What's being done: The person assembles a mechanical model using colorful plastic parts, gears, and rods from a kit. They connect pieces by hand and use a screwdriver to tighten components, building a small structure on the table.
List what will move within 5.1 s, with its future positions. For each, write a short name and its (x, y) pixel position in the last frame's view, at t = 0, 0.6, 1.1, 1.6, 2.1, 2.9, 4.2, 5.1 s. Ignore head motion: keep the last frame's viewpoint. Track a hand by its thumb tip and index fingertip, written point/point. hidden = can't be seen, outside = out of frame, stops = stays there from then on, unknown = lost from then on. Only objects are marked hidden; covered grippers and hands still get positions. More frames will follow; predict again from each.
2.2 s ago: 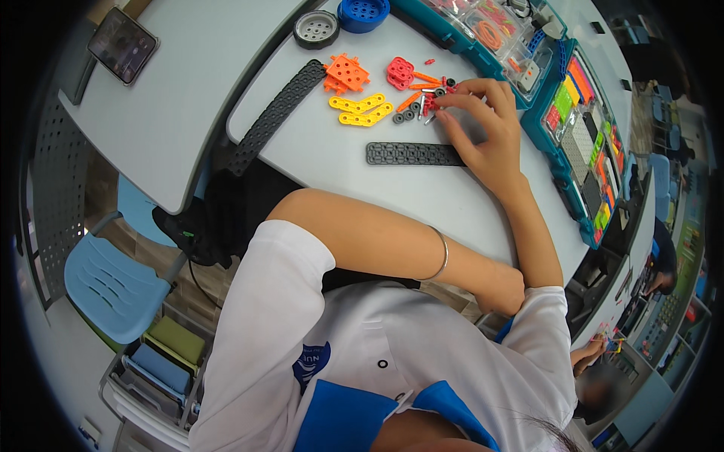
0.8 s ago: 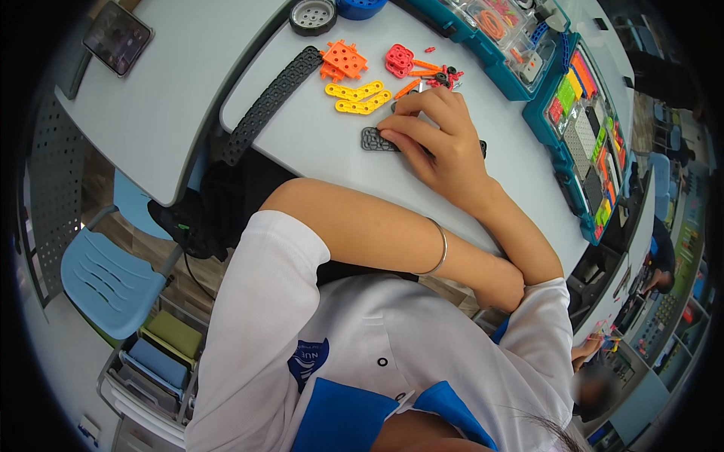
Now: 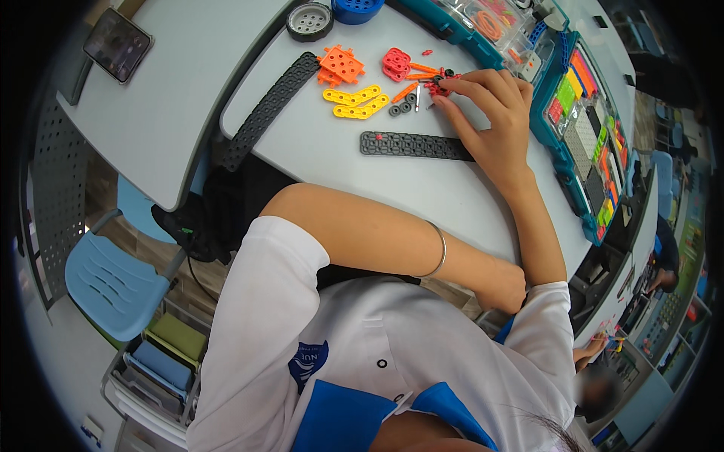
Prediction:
black perforated strip: (421, 146) (421, 146) (423, 144) (421, 132) (428, 128) (431, 136) stops
small red pin: hidden hidden hidden (444, 86) (398, 138) (396, 141) stops
left hand: (492, 300)/(496, 303) (409, 198)/(419, 168) (365, 159)/(369, 132) (370, 151)/(371, 126) (387, 139)/(382, 116) (378, 148)/(379, 124) stops
right hand: (443, 99)/(448, 87) (446, 101)/(445, 91) (440, 96)/(443, 86) (450, 92)/(454, 84) (412, 143)/(411, 131) (411, 144)/(407, 136) (435, 124)/(437, 121) (451, 101)/(451, 93)

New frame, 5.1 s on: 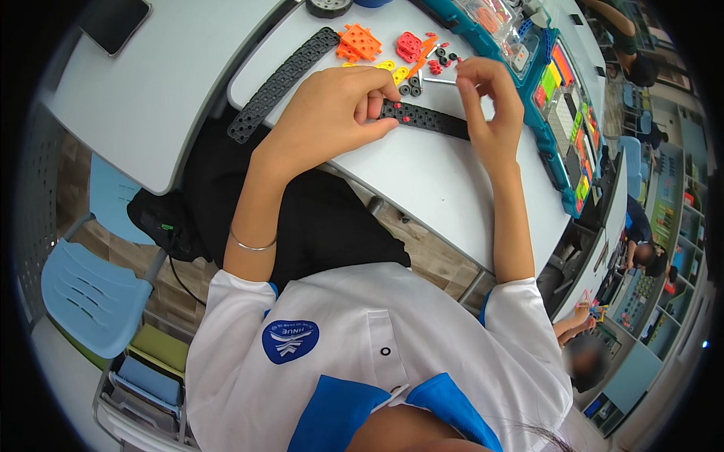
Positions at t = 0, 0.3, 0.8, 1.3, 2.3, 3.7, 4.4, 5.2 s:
black perforated strip: (433, 121) (427, 118) (421, 118) (424, 119) (431, 121) (403, 114) (423, 115) (422, 116)
small red pin: (459, 62) (418, 108) (415, 105) (417, 109) stops
small red pin: hidden hidden hidden hidden (446, 67) (414, 119) (410, 114) (417, 120)
right hand: (454, 84)/(454, 77) (424, 115)/(425, 106) (431, 115)/(421, 101) (427, 116)/(427, 106) (451, 73)/(452, 63) (418, 124)/(424, 117) (419, 118)/(414, 109) (423, 124)/(424, 115)

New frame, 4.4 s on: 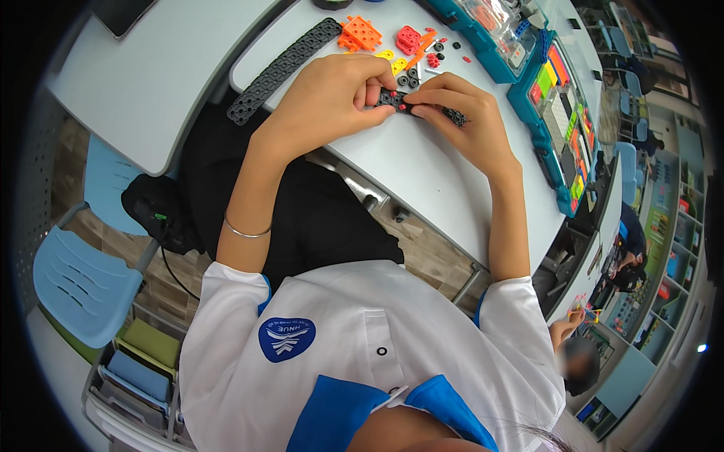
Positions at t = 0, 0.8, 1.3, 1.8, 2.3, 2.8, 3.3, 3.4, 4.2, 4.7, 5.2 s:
black perforated strip: (421, 106) (418, 107) (399, 103) (403, 107) (433, 116) stops
long metal axle: (436, 72) (436, 72) (436, 72) (436, 72) (439, 70) (454, 72) (469, 76) (471, 80) (455, 77) (448, 65) (447, 64)
blue wheel: hidden hidden hidden outside outside outside outside outside (450, 50) outside outside
left hand: (383, 112)/(387, 90) (387, 114)/(389, 91) (385, 115)/(387, 93) (385, 117)/(389, 96) (391, 38)/(393, 11) outside (373, 2)/outside (373, 4)/outside (431, 81)/(449, 31) outside (418, 49)/(429, 20)
right hand: (417, 110)/(412, 101) (421, 117)/(422, 107) (419, 119)/(419, 110) (423, 131)/(425, 110) (449, 78)/(450, 70) (458, 74)/(453, 66) (480, 69)/(466, 60) (478, 71)/(465, 64) (448, 82)/(446, 72) (445, 78)/(443, 69) (443, 79)/(440, 71)

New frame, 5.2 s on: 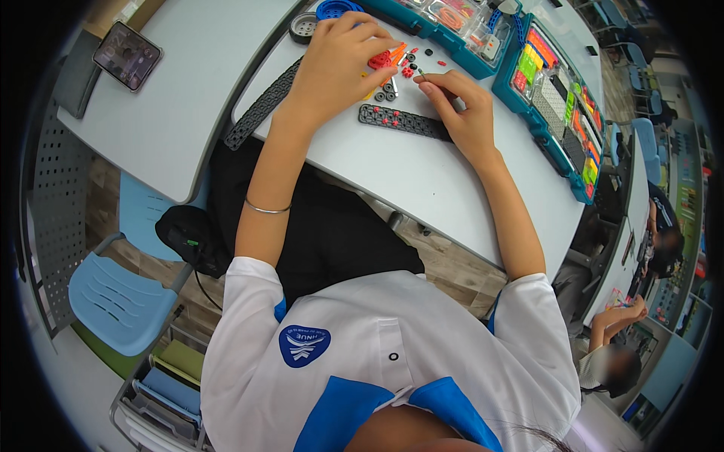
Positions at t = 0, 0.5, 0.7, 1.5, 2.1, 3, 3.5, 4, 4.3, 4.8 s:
long metal axle: (421, 72) (424, 74) (427, 73) (429, 79) (431, 86) (431, 86) (431, 86) hidden hidden hidden
red square plate: (380, 59) (375, 53) (378, 35) (372, 33) (386, 34) (383, 28) (394, 46) (392, 103) (393, 113) (378, 106)
short metal axle: hidden hidden hidden (398, 64) (395, 33) (403, 32) hidden hidden hidden hidden
left hand: (392, 64)/(395, 35) (378, 57)/(379, 45) (381, 46)/(385, 30) (377, 46)/(371, 18) (384, 49)/(386, 24) (383, 48)/(385, 20) (392, 58)/(394, 33) (389, 118)/(394, 91) (391, 126)/(397, 100) (372, 119)/(383, 89)
right hand: (423, 87)/(420, 80) (429, 86)/(429, 75) (431, 81)/(433, 70) (401, 64)/(402, 55) (398, 45)/(391, 37) (426, 42)/(418, 31) (412, 52)/(404, 47) (418, 142)/(419, 110) (412, 135)/(415, 113) (411, 137)/(415, 116)

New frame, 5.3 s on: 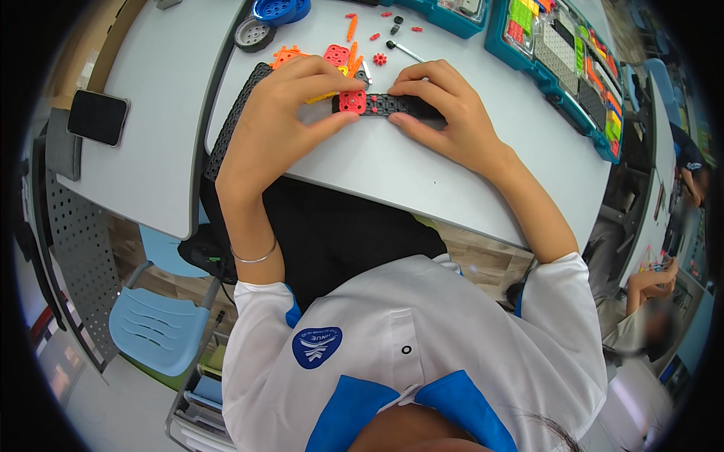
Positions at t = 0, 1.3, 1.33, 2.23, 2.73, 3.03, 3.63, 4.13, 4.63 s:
black perforated strip: (393, 105) (399, 102) (399, 102) (366, 116) (374, 115) (384, 119) (388, 127) (389, 121) (398, 108)
red square plate: (353, 102) (363, 101) (362, 101) (331, 121) (331, 112) (340, 109) (348, 102) (350, 95) (368, 118)
yellow bent link: (320, 97) hidden hidden (323, 93) (350, 64) (364, 105) (370, 95) (372, 88) (372, 98)
left hand: (346, 119)/(355, 85) (360, 108)/(355, 90) (360, 107)/(354, 89) (334, 125)/(321, 119) (333, 112)/(326, 108) (344, 103)/(338, 103) (350, 89)/(356, 85) (364, 113)/(360, 86) (293, 76)/(289, 54)
right hand: (398, 119)/(400, 95) (404, 113)/(407, 89) (404, 113)/(406, 88) (353, 85)/(347, 75) (370, 76)/(361, 64) (379, 102)/(376, 99) (371, 91)/(382, 92) (371, 87)/(382, 82) (377, 89)/(364, 76)

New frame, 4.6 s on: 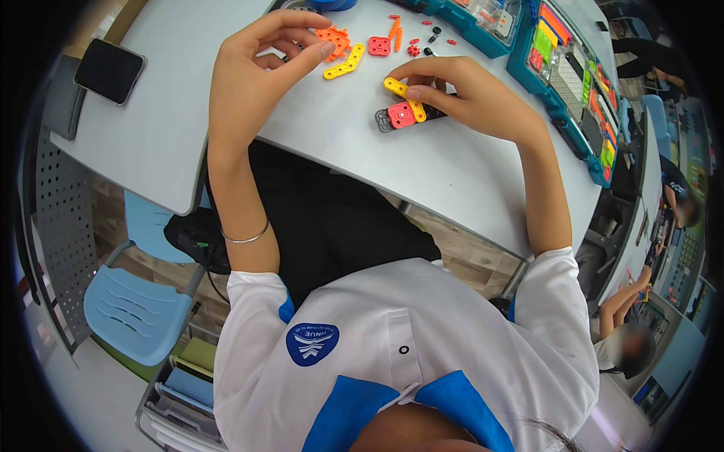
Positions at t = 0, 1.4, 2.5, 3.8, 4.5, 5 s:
black perforated strip: (430, 111) (430, 107) (400, 84) (441, 57) (415, 120) (402, 111)
red square plate: (400, 115) (402, 108) hidden hidden (423, 81) (416, 71)
yellow bent link: (408, 97) (408, 94) (419, 50) (420, 50) (431, 92) (421, 84)
orange perforated plate: (333, 40) (393, 53) (425, 81) (429, 90) (461, 58) (456, 61)
left hand: (338, 61)/(335, 40) (368, 61)/(379, 41) (403, 102)/(402, 72) (408, 101)/(408, 72) (413, 78)/(431, 34) (409, 62)/(430, 20)
right hand: (410, 90)/(397, 76) (403, 72)/(395, 47) (426, 94)/(428, 72) (427, 90)/(424, 76) (462, 77)/(457, 32) (452, 76)/(455, 44)

